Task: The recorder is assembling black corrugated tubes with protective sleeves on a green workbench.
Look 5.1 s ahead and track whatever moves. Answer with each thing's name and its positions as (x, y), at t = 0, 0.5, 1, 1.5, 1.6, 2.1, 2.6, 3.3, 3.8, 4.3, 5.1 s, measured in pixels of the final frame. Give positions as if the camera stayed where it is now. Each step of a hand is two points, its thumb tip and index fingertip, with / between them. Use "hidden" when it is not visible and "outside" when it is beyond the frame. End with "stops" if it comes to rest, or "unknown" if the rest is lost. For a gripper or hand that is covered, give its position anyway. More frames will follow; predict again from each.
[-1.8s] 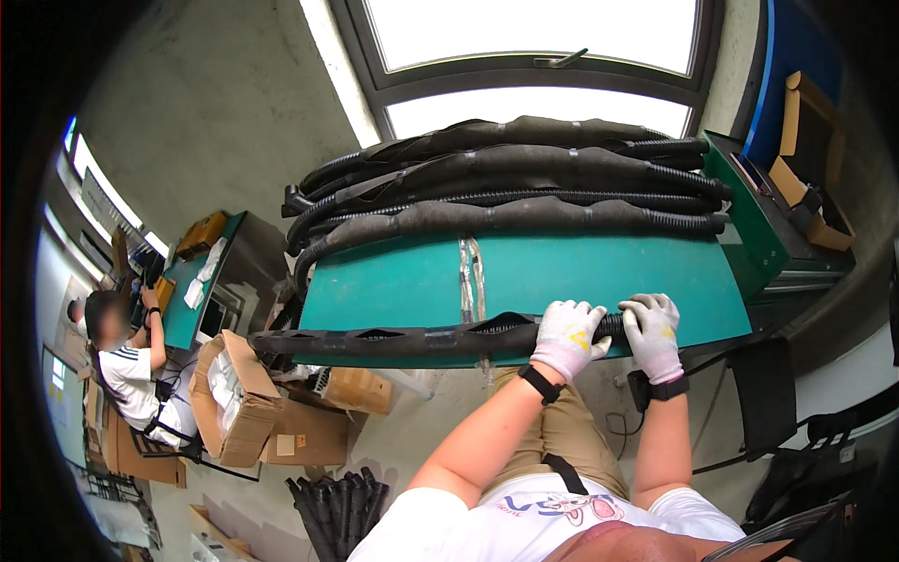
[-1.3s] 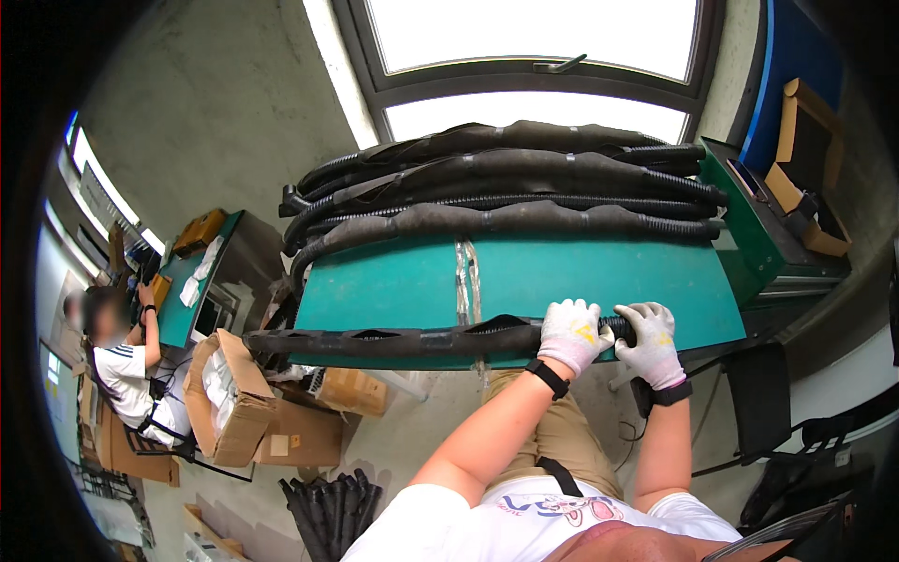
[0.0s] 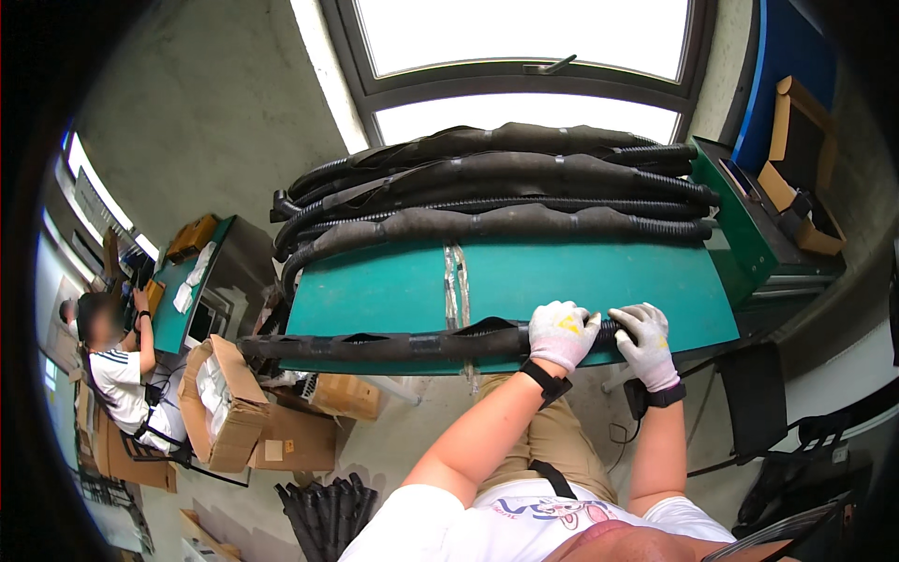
left hand: (596, 318)/(581, 323) (602, 334)/(595, 319) (595, 318)/(584, 322) (596, 335)/(600, 316) (596, 331)/(597, 315) (595, 313)/(585, 316) (592, 335)/(587, 321) (578, 311)/(566, 317) (571, 326)/(560, 303) (571, 355)/(564, 320) (574, 354)/(561, 323)
right hand: (622, 333)/(615, 314) (626, 327)/(621, 313) (621, 344)/(619, 315) (617, 316)/(620, 316) (618, 316)/(620, 315) (608, 334)/(608, 317) (606, 315)/(608, 318) (589, 336)/(597, 313) (595, 317)/(598, 317) (596, 326)/(603, 320) (643, 301)/(639, 304)

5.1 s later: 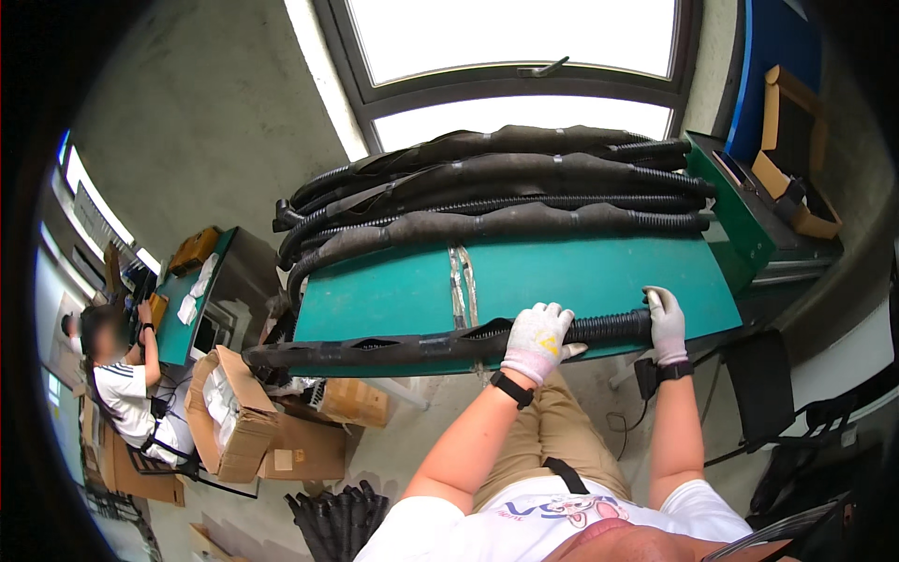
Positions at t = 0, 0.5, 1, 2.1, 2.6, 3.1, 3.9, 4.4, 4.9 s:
black corrugated tube with fabric sleeve: (435, 347) (433, 348) (431, 349) (430, 343) (432, 343) (429, 334) (428, 325) (432, 325) (431, 344)
left hand: (581, 348)/(567, 318) (579, 348)/(565, 317) (580, 346)/(562, 318) (580, 339)/(565, 311) (566, 341)/(574, 306) (576, 337)/(563, 309) (560, 338)/(555, 293) (554, 332)/(556, 297) (555, 352)/(551, 323)
right hand: (646, 293)/(642, 297) (630, 290)/(635, 305) (626, 305)/(634, 310) (596, 314)/(600, 310) (591, 326)/(597, 310) (587, 307)/(596, 303) (584, 296)/(590, 295) (617, 324)/(622, 292) (588, 352)/(591, 317)

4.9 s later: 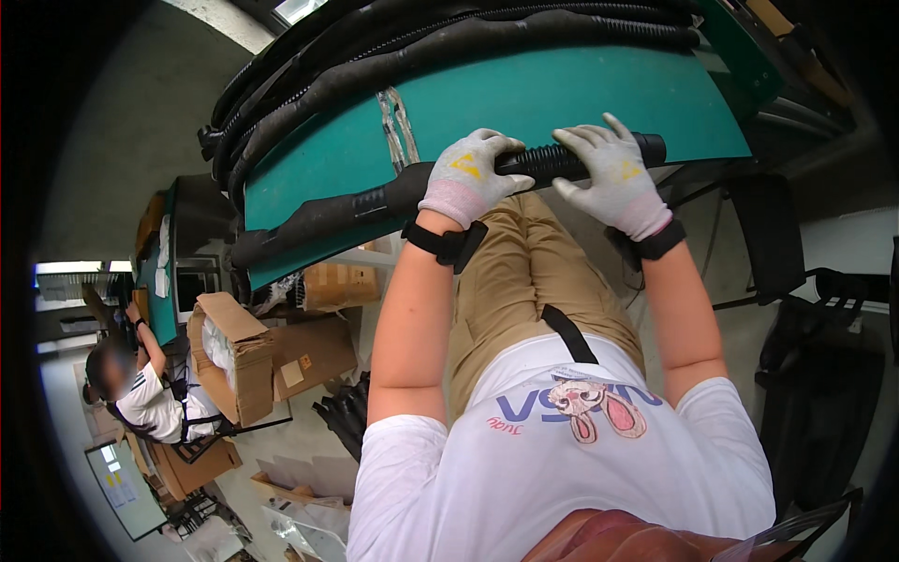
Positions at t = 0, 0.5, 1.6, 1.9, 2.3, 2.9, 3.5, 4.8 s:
left hand: (524, 180)/(514, 147) (498, 182)/(489, 152) (503, 156)/(489, 107) (516, 150)/(510, 140) (520, 148)/(513, 148) (513, 141)/(503, 149) (518, 138)/(503, 146) (520, 136)/(505, 151)
right hand: (565, 176)/(561, 133) (548, 159)/(552, 140) (531, 149)/(552, 144) (547, 140)/(551, 142) (587, 170)/(599, 110) (592, 161)/(602, 115) (582, 137)/(588, 139) (579, 144)/(591, 141)

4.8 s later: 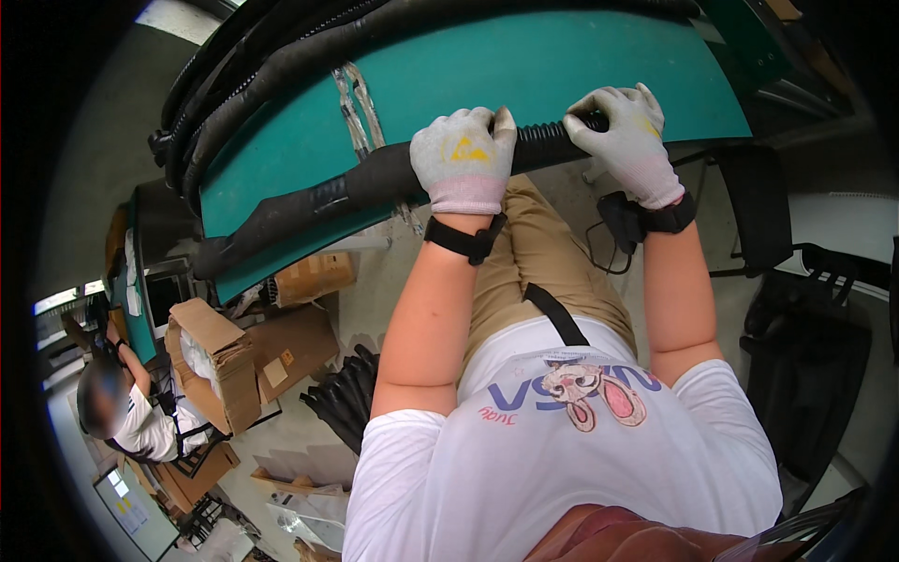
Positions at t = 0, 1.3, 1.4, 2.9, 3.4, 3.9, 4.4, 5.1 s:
black corrugated tube with fabric sleeve: (334, 194) (333, 189) (333, 190) (324, 149) stops
left hand: (502, 111)/(483, 128) (497, 96)/(474, 104) (497, 96)/(474, 104) (500, 109)/(472, 83) (498, 103)/(471, 87) (490, 73)/(460, 88) (488, 99)/(474, 86) (498, 100)/(474, 85)
right hand: (570, 120)/(582, 115) (559, 118)/(564, 106) (558, 127)/(560, 105) (528, 79)/(542, 67) (535, 95)/(545, 78) (547, 99)/(540, 66) (537, 75)/(547, 72) (564, 97)/(553, 63)

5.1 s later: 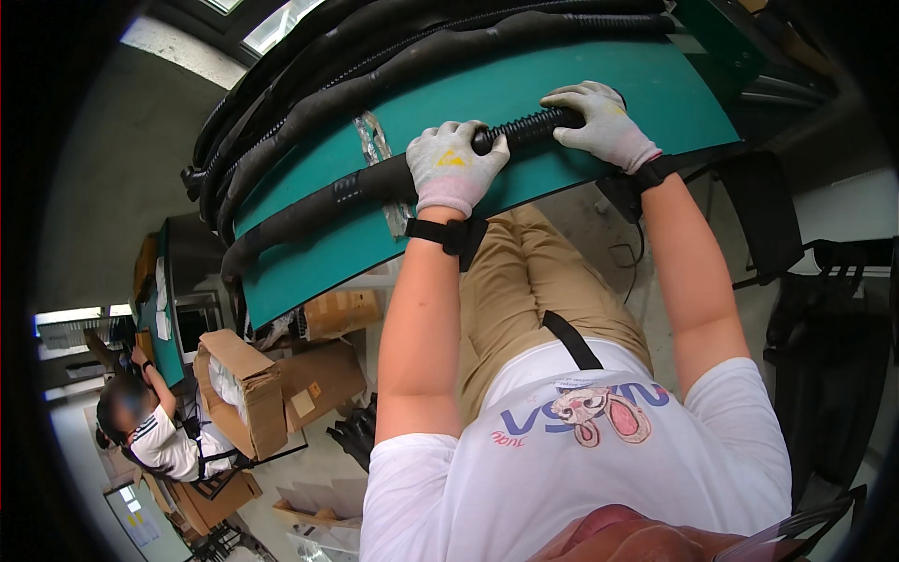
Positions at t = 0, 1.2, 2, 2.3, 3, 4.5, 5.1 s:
black corrugated tube with fabric sleeve: (350, 188) (351, 186) (350, 188) (350, 187) (350, 185) (320, 182) (471, 129)
left hand: (501, 140)/(479, 128) (492, 113)/(464, 124) (493, 120)/(465, 124) (489, 118)/(461, 124) (500, 136)/(473, 121) (263, 225)/(265, 199) (494, 140)/(495, 89)
right hand: (559, 131)/(547, 100) (576, 124)/(569, 88) (586, 123)/(571, 85) (589, 112)/(572, 84) (543, 112)/(551, 90) (575, 104)/(559, 67) (748, 139)/(749, 105)

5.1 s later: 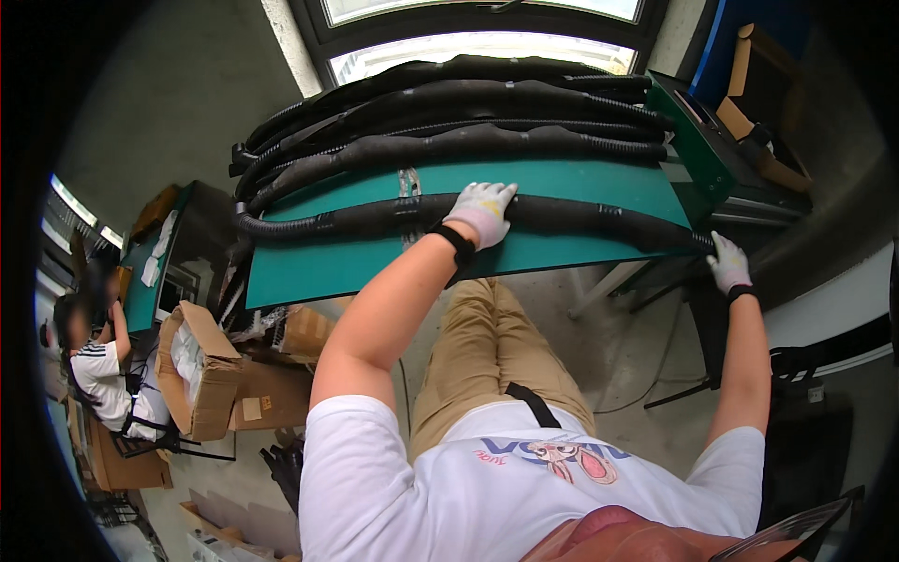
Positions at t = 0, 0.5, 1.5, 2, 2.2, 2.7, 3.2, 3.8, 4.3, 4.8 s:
black corrugated tube with fabric sleeve: (485, 211) (456, 217) (417, 264) (164, 85) (145, 103) (100, 156) (320, 208) (337, 215) (370, 247) (395, 216)
left hand: (503, 221)/(514, 181) (280, 233)/(283, 196) (275, 210)/(294, 213) unknown
right hand: (713, 254)/(718, 224) (667, 239)/(662, 197) (687, 264)/(692, 225) (512, 102)/(551, 27) (514, 162)/(537, 92) (630, 211)/(673, 164) (563, 243)/(579, 198) (579, 216)/(585, 195) (612, 236)/(609, 211) (651, 209)/(646, 168)

